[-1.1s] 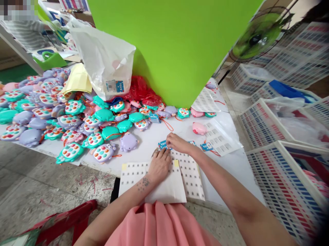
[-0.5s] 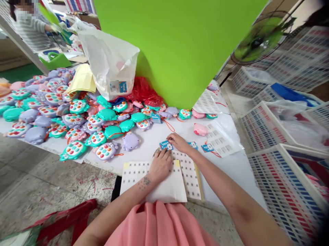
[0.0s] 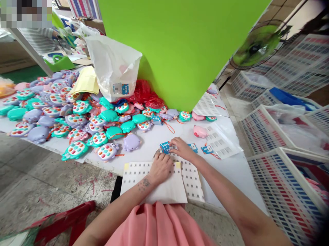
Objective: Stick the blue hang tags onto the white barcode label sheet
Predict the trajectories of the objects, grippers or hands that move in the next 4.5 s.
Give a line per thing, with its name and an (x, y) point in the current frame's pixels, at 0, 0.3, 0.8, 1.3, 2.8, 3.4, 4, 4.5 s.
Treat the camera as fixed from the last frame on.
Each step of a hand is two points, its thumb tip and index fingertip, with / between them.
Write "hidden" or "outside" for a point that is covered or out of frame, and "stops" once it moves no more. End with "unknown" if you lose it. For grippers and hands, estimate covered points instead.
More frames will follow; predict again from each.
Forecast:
blue hang tag: (168, 148) (176, 143) (191, 147) stops
right hand: (169, 150)/(169, 147) (179, 141)/(178, 141) (194, 142)/(193, 141) (176, 163)/(172, 161) (169, 141)/(168, 143) (169, 142)/(168, 143) (169, 145)/(168, 143) (167, 145)/(167, 139)

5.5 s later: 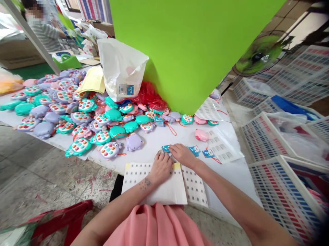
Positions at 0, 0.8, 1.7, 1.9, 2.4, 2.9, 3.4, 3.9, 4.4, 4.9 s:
white barcode label sheet with yellow backing: (155, 184) (155, 183) (160, 179) stops
blue hang tag: (168, 150) (192, 150) (195, 148) stops
right hand: (173, 152)/(168, 150) (200, 150)/(192, 147) (181, 162)/(177, 158) (180, 163)/(176, 157) (178, 161)/(176, 162) (173, 144)/(172, 147) (172, 145)/(172, 148) (171, 146)/(171, 147) (172, 150)/(170, 143) (170, 142)/(170, 142)

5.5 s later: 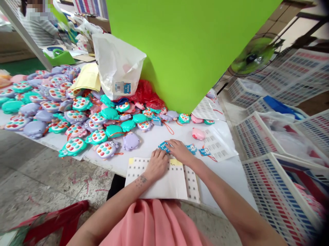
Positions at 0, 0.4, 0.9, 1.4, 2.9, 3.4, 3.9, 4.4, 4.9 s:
blue hang tag: (164, 146) (168, 149) (183, 143) (193, 146) stops
left hand: (167, 160)/(167, 158) (168, 161)/(166, 161) (167, 161)/(166, 161) (164, 159)/(166, 159) (165, 160)/(171, 154) stops
right hand: (171, 152)/(164, 146) (171, 151)/(168, 151) (187, 147)/(181, 143) (180, 156)/(173, 151) (171, 145)/(170, 147) (171, 145)/(170, 147) (170, 148)/(169, 146) (168, 145)/(169, 144) (171, 147)/(170, 145)

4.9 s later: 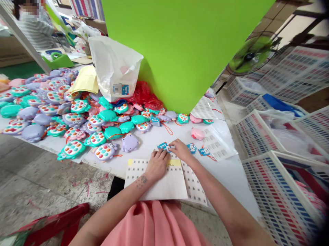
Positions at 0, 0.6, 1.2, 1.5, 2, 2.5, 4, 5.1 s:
blue hang tag: (165, 147) (173, 146) (175, 145) (189, 147) stops
left hand: (165, 161)/(170, 154) (165, 161)/(169, 157) (164, 160)/(168, 155) (164, 160)/(167, 154) (161, 156)/(165, 152) (159, 155)/(163, 151) (166, 159)/(168, 152) (166, 159)/(169, 151)
right hand: (170, 148)/(170, 146) (175, 143)/(174, 141) (179, 142)/(176, 139) (193, 142)/(191, 139) (170, 164)/(166, 158) (166, 165)/(162, 165) (168, 145)/(168, 147) (168, 144)/(166, 142)

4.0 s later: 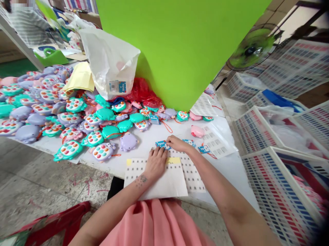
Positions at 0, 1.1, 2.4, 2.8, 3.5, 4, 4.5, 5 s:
white barcode label sheet with yellow backing: (156, 178) (156, 178) (156, 178) (154, 178) (157, 179) (159, 176) (162, 174) (162, 173)
blue hang tag: (162, 144) (164, 145) (189, 144) stops
left hand: (165, 158)/(168, 150) (166, 158)/(169, 150) (161, 155)/(164, 151) (156, 157)/(155, 156) (156, 157)/(155, 160) (159, 156)/(159, 157) (162, 154)/(164, 152) (162, 154)/(164, 153)
right hand: (168, 143)/(167, 145) (168, 142)/(166, 140) (171, 157)/(170, 156) (167, 165)/(164, 157) (168, 166)/(161, 156) (170, 150)/(169, 150) (167, 140)/(166, 143) (166, 140)/(165, 142)

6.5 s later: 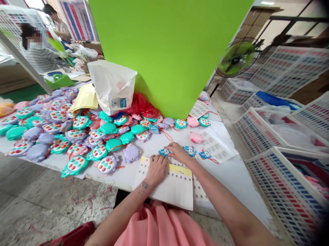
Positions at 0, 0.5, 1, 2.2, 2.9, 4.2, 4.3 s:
white barcode label sheet with yellow backing: (164, 182) (164, 182) (164, 182) (165, 181) (170, 187) stops
blue hang tag: (165, 152) (166, 150) (188, 150) stops
left hand: (165, 164)/(166, 163) (166, 164)/(166, 164) (164, 163)/(165, 164) (157, 160)/(157, 163) (166, 165)/(166, 163) stops
right hand: (168, 155)/(164, 148) (169, 153)/(166, 147) (189, 152)/(187, 145) (167, 166)/(165, 166) (169, 149)/(168, 151) (166, 149)/(169, 145) (167, 148)/(169, 145)

